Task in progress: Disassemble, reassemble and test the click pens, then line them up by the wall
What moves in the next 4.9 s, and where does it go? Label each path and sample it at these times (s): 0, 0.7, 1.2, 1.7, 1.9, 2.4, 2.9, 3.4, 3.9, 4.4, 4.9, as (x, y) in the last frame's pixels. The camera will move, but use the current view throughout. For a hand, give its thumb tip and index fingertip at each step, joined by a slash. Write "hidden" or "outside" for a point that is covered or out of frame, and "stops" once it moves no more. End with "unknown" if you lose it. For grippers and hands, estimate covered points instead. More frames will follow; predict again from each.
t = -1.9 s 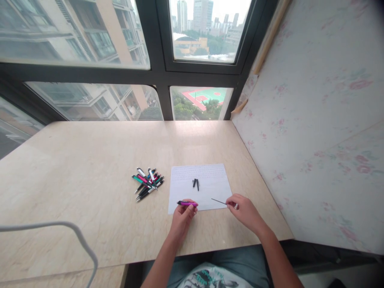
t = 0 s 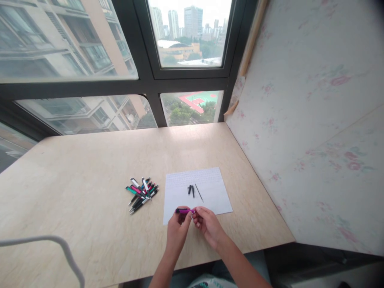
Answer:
purple click pen barrel: (185, 211) (183, 209) (184, 210) (191, 209) (192, 211) (196, 209) (189, 206) (180, 207) (181, 207) (188, 208) (185, 206)
left hand: (192, 213)/(190, 209) (189, 208)/(189, 207) (191, 210)/(191, 209) (195, 211)/(195, 209) (195, 214)/(196, 211) (197, 214)/(199, 212) (196, 212)/(195, 212) (186, 210)/(184, 206) (185, 209)/(184, 208) (193, 215)/(192, 213) (187, 208)/(187, 207)
right hand: (197, 207)/(194, 212) (204, 198)/(204, 199) (201, 189)/(199, 189) (198, 205)/(194, 209) (196, 208)/(194, 211) (197, 210)/(196, 213) (196, 209)/(195, 213) (203, 187)/(199, 183) (203, 186)/(197, 185) (198, 200)/(194, 197) (194, 208)/(191, 208)

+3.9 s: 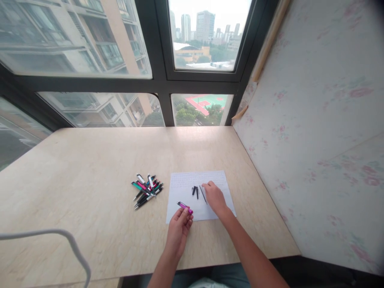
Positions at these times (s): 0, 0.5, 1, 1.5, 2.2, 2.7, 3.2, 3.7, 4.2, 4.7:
left hand: (189, 209)/(188, 209) (197, 217)/(196, 215) (191, 209)/(192, 208) (194, 210)/(195, 210) (192, 210)/(193, 209) (192, 208)/(192, 208) (195, 208)/(195, 209) (191, 207)/(191, 204) (189, 205)/(188, 205) (189, 207)/(188, 207)
right hand: (208, 189)/(202, 187) (202, 202)/(198, 199) (199, 210)/(195, 209) (199, 213)/(196, 212) (214, 202)/(211, 201) (209, 216)/(204, 216) (209, 218)/(204, 217) (209, 217)/(203, 217) (208, 190)/(204, 183) (207, 189)/(203, 189)

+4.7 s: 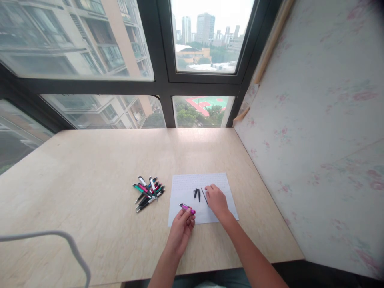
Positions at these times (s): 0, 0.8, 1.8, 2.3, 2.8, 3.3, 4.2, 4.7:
purple click pen barrel: (187, 208) (192, 211) (192, 213) (193, 214) (191, 214) (191, 212) (185, 210) (184, 211)
thin ink refill: (205, 197) (205, 197) (205, 197) (205, 197) (205, 197) (205, 198) (206, 207) (201, 215)
left hand: (192, 210)/(191, 210) (197, 213)/(196, 212) (196, 214)/(195, 216) (196, 215)/(196, 216) (194, 215)/(194, 215) (194, 214)/(194, 214) (189, 212)/(189, 212) (188, 212)/(187, 210)
right hand: (209, 192)/(205, 192) (203, 215)/(203, 216) (200, 219)/(200, 220) (199, 220)/(200, 222) (201, 217)/(200, 222) (208, 210)/(207, 209) (213, 212)/(210, 212) (213, 217)/(209, 219)

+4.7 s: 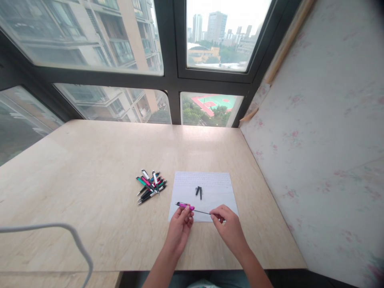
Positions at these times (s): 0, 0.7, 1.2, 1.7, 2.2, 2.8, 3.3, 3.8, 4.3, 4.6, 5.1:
thin ink refill: (203, 212) (204, 213) (199, 211) (197, 210) (196, 207) (198, 205) (198, 206) (200, 207) (200, 208) (198, 208) (195, 207)
right hand: (214, 215)/(210, 216) (211, 214)/(207, 210) (210, 201)/(206, 201) (204, 194)/(202, 188) (206, 195)/(206, 197) (210, 206)/(212, 208) (211, 208)/(212, 210) (209, 209)/(211, 211) (204, 210)/(205, 212) (202, 208)/(203, 213) (205, 198)/(204, 196)

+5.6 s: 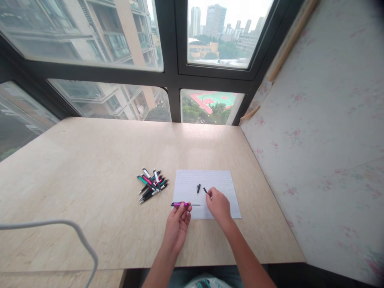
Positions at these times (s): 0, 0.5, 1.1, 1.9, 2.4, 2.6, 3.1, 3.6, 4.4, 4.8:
purple click pen barrel: (183, 205) (183, 204) (191, 208) (192, 208) stops
narrow black pen tube: (206, 192) (212, 205) (207, 209) (207, 209) (206, 210) (206, 210) (207, 210) stops
right hand: (208, 195)/(208, 196) (216, 206)/(214, 205) (209, 209)/(206, 208) (208, 209)/(207, 210) (209, 211)/(207, 208) (210, 210)/(208, 215) (210, 211)/(209, 213) (210, 211)/(210, 216) (210, 211)/(210, 215) (212, 209)/(213, 220)

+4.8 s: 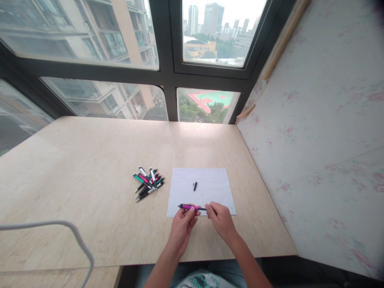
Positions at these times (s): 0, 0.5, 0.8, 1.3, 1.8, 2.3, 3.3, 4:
purple click pen barrel: (189, 207) (189, 207) (189, 207) (189, 207) (186, 205) (180, 206) (184, 206) (179, 205)
narrow black pen tube: (203, 209) (203, 210) (202, 210) (201, 211) (200, 209) (194, 208) (196, 207) hidden
black pen grip sleeve: (195, 186) (195, 186) (195, 186) (195, 186) (195, 186) (194, 187) (203, 207) (192, 207)
left hand: (195, 208)/(193, 206) (196, 209)/(194, 206) (195, 208)/(193, 206) (194, 208)/(193, 206) (191, 207)/(190, 205) (184, 207)/(183, 206) (189, 207)/(187, 205) (185, 207)/(183, 204)
right hand: (207, 206)/(208, 217) (207, 205)/(209, 221) (205, 208)/(207, 217) (203, 209)/(207, 219) (206, 202)/(204, 210) (196, 191)/(196, 183) (208, 209)/(205, 207) (196, 188)/(193, 184)

